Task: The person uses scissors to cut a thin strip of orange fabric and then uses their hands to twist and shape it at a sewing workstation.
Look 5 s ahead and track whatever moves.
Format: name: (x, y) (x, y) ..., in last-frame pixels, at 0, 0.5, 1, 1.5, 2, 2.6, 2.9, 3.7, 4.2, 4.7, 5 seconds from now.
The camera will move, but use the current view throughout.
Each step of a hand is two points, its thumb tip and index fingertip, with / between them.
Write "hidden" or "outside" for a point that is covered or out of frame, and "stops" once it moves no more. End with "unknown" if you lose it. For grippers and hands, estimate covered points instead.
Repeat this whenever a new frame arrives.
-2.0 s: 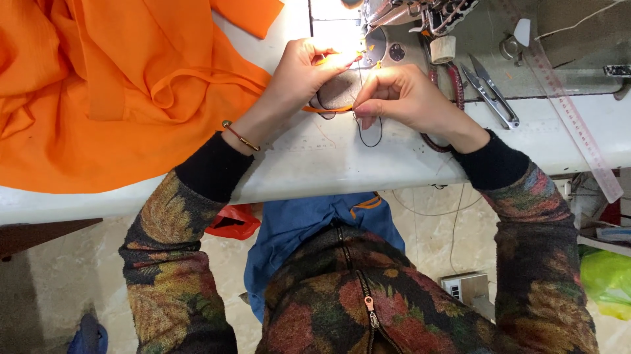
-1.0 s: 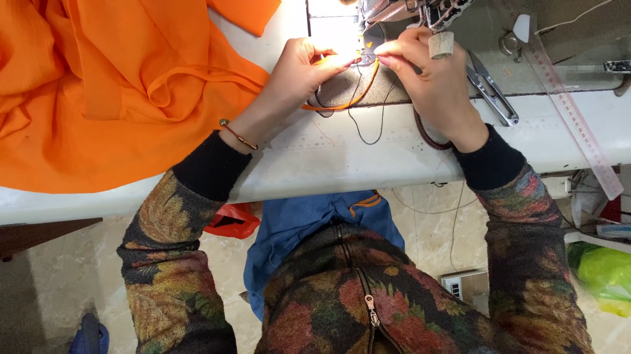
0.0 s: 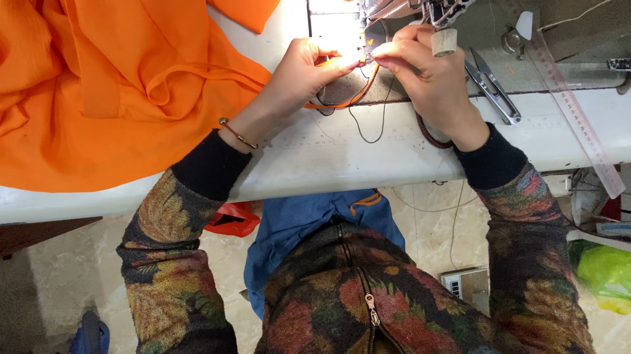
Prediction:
needle with black thread: (367, 116) (367, 116) (366, 117) (364, 122) (395, 139) (422, 167) (427, 167) (370, 138) (370, 146) (413, 177) (362, 160)
left hand: (361, 63)/(327, 76) (365, 62)/(335, 78) (366, 67)/(343, 84) (365, 67)/(326, 79) (356, 55)/(325, 69) (353, 52)/(337, 67) (348, 51)/(308, 59) (362, 59)/(356, 76) (367, 62)/(358, 79) (353, 48)/(341, 57) (363, 56)/(350, 73)
right hand: (381, 53)/(377, 54) (379, 54)/(380, 57) (376, 60)/(379, 56) (378, 76)/(372, 82) (453, 227)/(465, 219) (584, 334)/(583, 342) outside (438, 124)/(445, 132) (469, 154)/(485, 159) (581, 302)/(573, 300) (468, 140)/(445, 170)

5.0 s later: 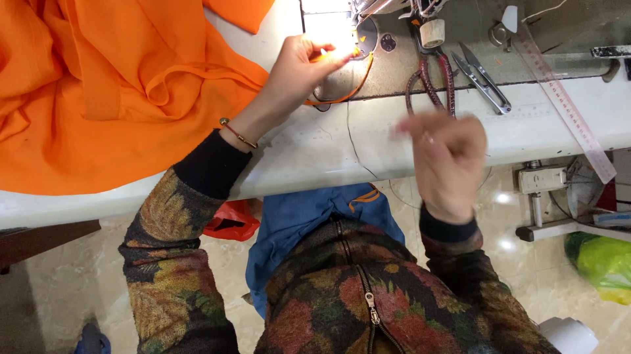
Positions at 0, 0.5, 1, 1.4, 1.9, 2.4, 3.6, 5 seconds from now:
thin orange fabric strip: (348, 95) (351, 95) (350, 94) (349, 95) (345, 75) (350, 81) (357, 81) (372, 80)
needle with black thread: (355, 152) (351, 118) (350, 119) (349, 121) (350, 123) (350, 123) (356, 122) (364, 119)
left hand: (352, 54)/(341, 71) (366, 75)/(371, 85) (367, 75)/(370, 87) (368, 76)/(371, 86) (370, 83)/(371, 79) (377, 93)/(368, 63) (376, 91)/(359, 73) (368, 75)/(356, 85)
right hand: (455, 128)/(435, 158) (402, 67)/(402, 74) (396, 69)/(397, 75) (391, 69)/(393, 75) (382, 76)/(383, 81) (382, 82)/(387, 91) (385, 88)/(395, 95) (381, 82)/(383, 83)

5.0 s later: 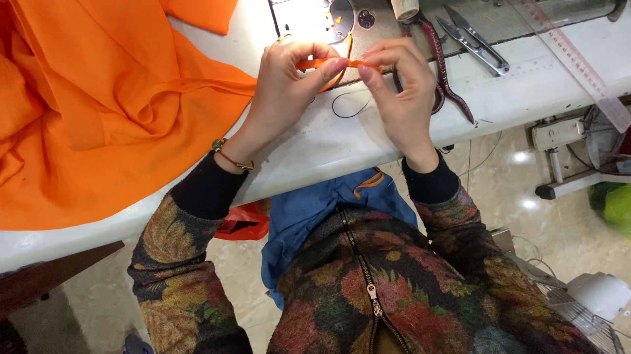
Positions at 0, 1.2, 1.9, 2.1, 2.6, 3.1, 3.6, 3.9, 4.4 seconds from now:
thin orange fabric strip: (351, 63) (345, 75) (363, 68) (361, 68) (357, 66) (363, 58) (359, 69) (357, 68) (362, 66)
needle with black thread: (349, 105) (368, 102) (376, 101) (375, 101) (371, 102) (380, 87) (374, 103) (377, 102) (379, 101)
left hand: (345, 58)/(336, 71) (359, 79)/(347, 82) (353, 65)/(349, 79) (354, 66)/(350, 76) (352, 65)/(349, 74) (342, 55)/(337, 68) (356, 70)/(347, 77) (362, 79)/(339, 74) (357, 71)/(351, 76)
right hand: (360, 64)/(363, 65) (366, 69)/(369, 77) (388, 61)/(396, 67) (384, 63)/(391, 68) (376, 63)/(380, 65) (394, 62)/(392, 44) (374, 64)/(377, 74) (387, 61)/(393, 71) (391, 59)/(398, 71)

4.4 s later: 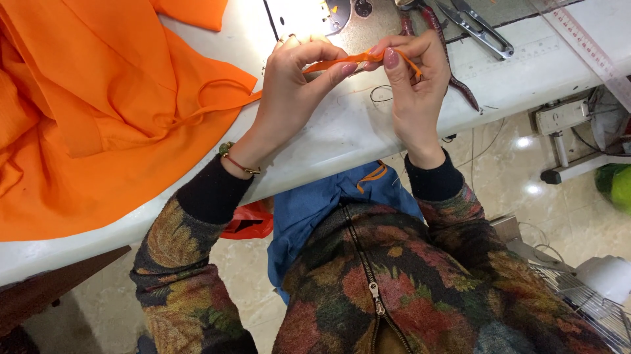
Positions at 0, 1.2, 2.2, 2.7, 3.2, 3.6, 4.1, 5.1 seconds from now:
left hand: (356, 63)/(351, 69) (356, 66)/(343, 75) (361, 71)/(335, 78) (357, 68)/(344, 77) (346, 62)/(333, 75) (356, 69)/(342, 77) (361, 71)/(336, 75) (349, 62)/(335, 74)
right hand: (391, 49)/(399, 61) (396, 47)/(394, 55) (381, 56)/(388, 66) (378, 55)/(386, 65) (427, 35)/(422, 23) (378, 58)/(377, 61) (383, 60)/(392, 66) (377, 59)/(373, 51)

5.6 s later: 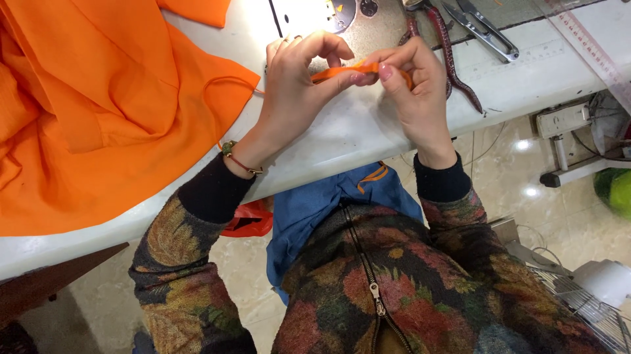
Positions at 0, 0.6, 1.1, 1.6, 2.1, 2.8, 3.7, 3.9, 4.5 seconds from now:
needle with black thread: hidden hidden (411, 71) (415, 68) hidden hidden (388, 77) hidden hidden
left hand: (366, 74)/(345, 69) (360, 66)/(347, 77) (356, 62)/(342, 73) (362, 66)/(345, 75) (369, 74)/(338, 72) (357, 65)/(347, 74) (357, 65)/(347, 71) (362, 69)/(347, 77) (357, 63)/(348, 72)
right hand: (382, 64)/(387, 68) (383, 62)/(388, 68) (395, 58)/(387, 41) (389, 54)/(388, 59) (380, 62)/(388, 69) (386, 59)/(389, 64) (393, 52)/(390, 58) (376, 61)/(379, 66) (394, 57)/(401, 65)

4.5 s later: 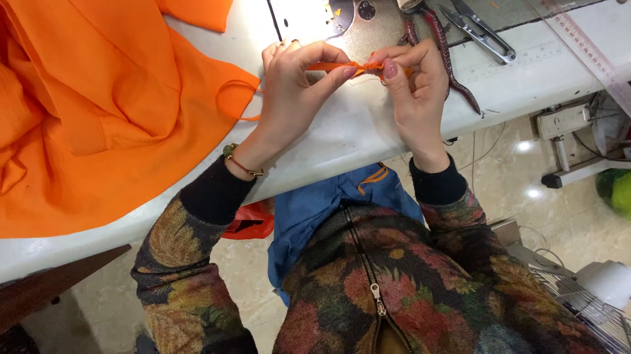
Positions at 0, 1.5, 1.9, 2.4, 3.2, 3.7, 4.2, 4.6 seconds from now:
left hand: (355, 66)/(347, 74) (357, 68)/(346, 76) (362, 74)/(334, 68) (358, 69)/(348, 75) (350, 61)/(337, 72) (362, 75)/(343, 78) (358, 68)/(349, 76) (360, 72)/(351, 79)
right hand: (392, 60)/(398, 67) (381, 60)/(384, 66) (373, 68)/(384, 72) (392, 61)/(400, 67) (405, 49)/(403, 26) (369, 71)/(374, 75) (394, 58)/(403, 62) (377, 64)/(386, 68)

